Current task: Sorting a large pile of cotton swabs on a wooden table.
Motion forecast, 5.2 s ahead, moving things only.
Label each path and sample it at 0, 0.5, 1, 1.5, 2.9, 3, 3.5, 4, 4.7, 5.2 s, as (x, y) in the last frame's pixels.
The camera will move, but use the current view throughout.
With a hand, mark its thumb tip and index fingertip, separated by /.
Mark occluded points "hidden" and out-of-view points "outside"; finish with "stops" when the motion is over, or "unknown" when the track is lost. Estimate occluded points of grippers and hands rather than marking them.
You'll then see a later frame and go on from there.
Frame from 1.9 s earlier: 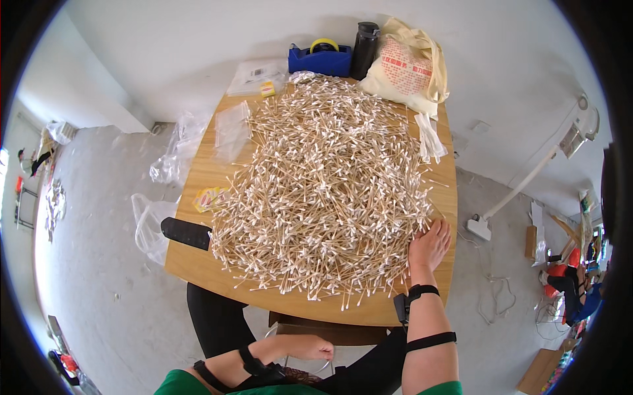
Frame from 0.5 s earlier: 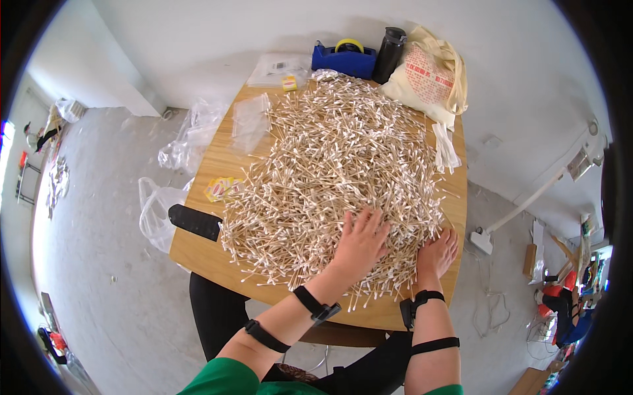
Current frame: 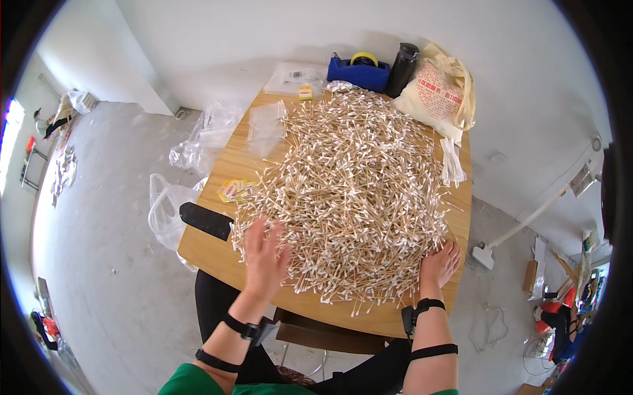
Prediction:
pile of cotton swabs: (346, 202) (352, 195) (354, 196) (354, 196) (354, 196) (355, 193) (361, 192) (359, 196) (362, 199) (362, 182)
left hand: (288, 250)/(285, 227) (312, 239)/(296, 218) (254, 198)/(252, 195) (237, 193)/(234, 191) (279, 214)/(269, 191) (291, 214)/(280, 190) (313, 202)/(303, 179) (277, 218)/(266, 202) (292, 270)/(272, 238) (315, 247)/(305, 209)
right hand: (436, 251)/(451, 241) (436, 250)/(452, 239) (437, 251)/(453, 240) (435, 252)/(450, 241) (429, 250)/(447, 241) (429, 250)/(447, 241) (427, 251)/(445, 242) (428, 251)/(445, 242) (387, 304)/(421, 286) (370, 264)/(402, 242)

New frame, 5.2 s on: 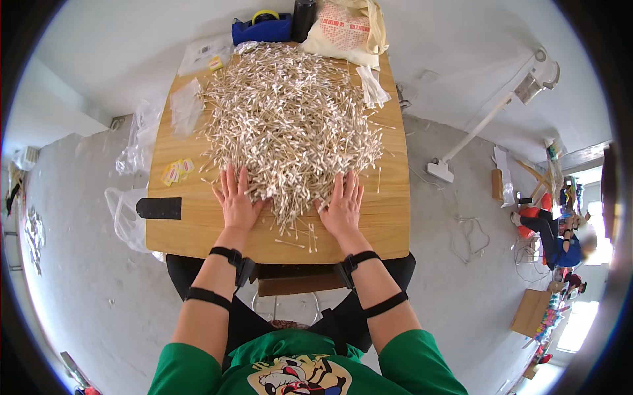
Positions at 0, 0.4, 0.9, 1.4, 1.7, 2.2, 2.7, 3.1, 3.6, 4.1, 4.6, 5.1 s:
pile of cotton swabs: (291, 128) (289, 127) (288, 127) (287, 132) (286, 130) (283, 127) (282, 128) (280, 130) (282, 124) (282, 121) (279, 121) (278, 125)
left hand: (263, 200)/(242, 168) (249, 203)/(230, 176) (233, 176)/(217, 162) (225, 177)/(209, 168) stops
right hand: (317, 200)/(340, 172) (325, 220)/(340, 194) (321, 204)/(327, 189) (362, 136)/(383, 127) (342, 141)/(362, 121) (310, 117)/(323, 100) (376, 130)/(381, 122) (339, 141)/(348, 129) (268, 151)/(281, 124) (256, 190)/(249, 174) (289, 158)/(286, 128) (321, 129)/(328, 121)

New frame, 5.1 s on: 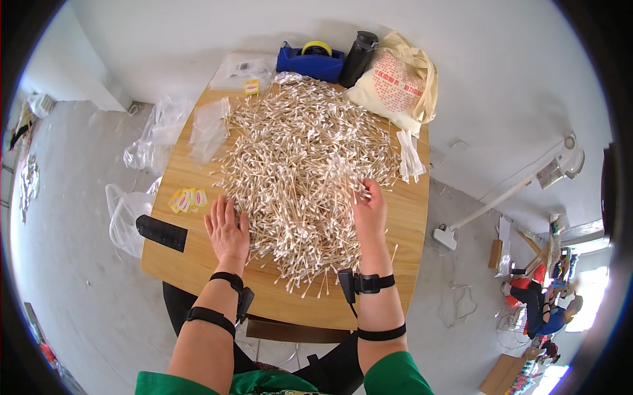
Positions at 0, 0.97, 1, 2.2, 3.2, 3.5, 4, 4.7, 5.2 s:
right hand: (351, 191)/(359, 184) (305, 178)/(307, 176) (304, 177)/(306, 176) (322, 287)/(323, 291) (278, 225)/(282, 218) (283, 217)/(286, 215) (285, 219)/(287, 217) (283, 305)/(287, 303) (303, 297)/(306, 293)

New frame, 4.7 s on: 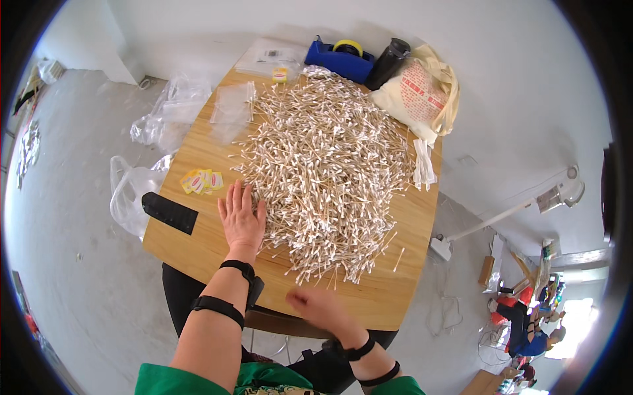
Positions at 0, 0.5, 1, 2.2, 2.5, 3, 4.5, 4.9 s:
right hand: (290, 298)/(294, 296) (310, 291)/(313, 288) (343, 216)/(364, 189) (357, 162)/(375, 144) (376, 177)/(388, 168) (384, 212)/(394, 208) (375, 251)/(384, 241) (350, 212)/(357, 197)

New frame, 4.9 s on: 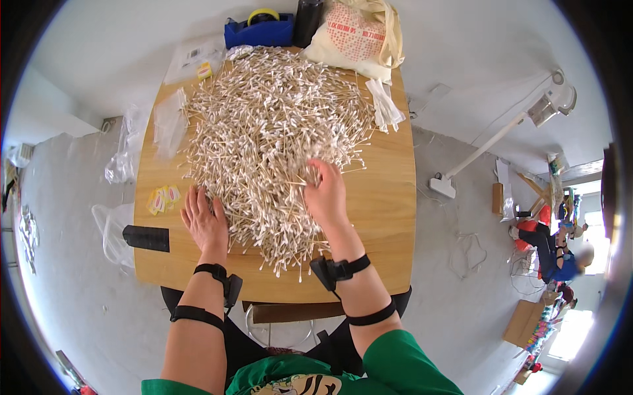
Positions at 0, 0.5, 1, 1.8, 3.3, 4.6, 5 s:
right hand: (311, 180)/(313, 162) (311, 143)/(320, 122) (294, 268)/(319, 226) (327, 198)/(323, 182) (315, 191)/(322, 171) (349, 211)/(359, 201) (293, 233)/(295, 217)

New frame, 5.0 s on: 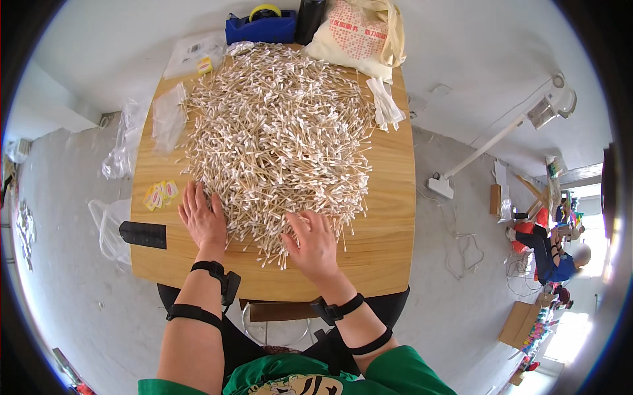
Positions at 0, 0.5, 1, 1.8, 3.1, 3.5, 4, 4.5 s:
single cotton swab: hidden hidden hidden hidden (284, 263) (281, 310) hidden hidden
right hand: (292, 231)/(295, 214) (324, 211)/(324, 206) (318, 215)/(318, 210) (326, 216)/(325, 217) (288, 267)/(289, 271) (293, 317)/(295, 318) (341, 242)/(350, 232) (319, 194)/(343, 157)

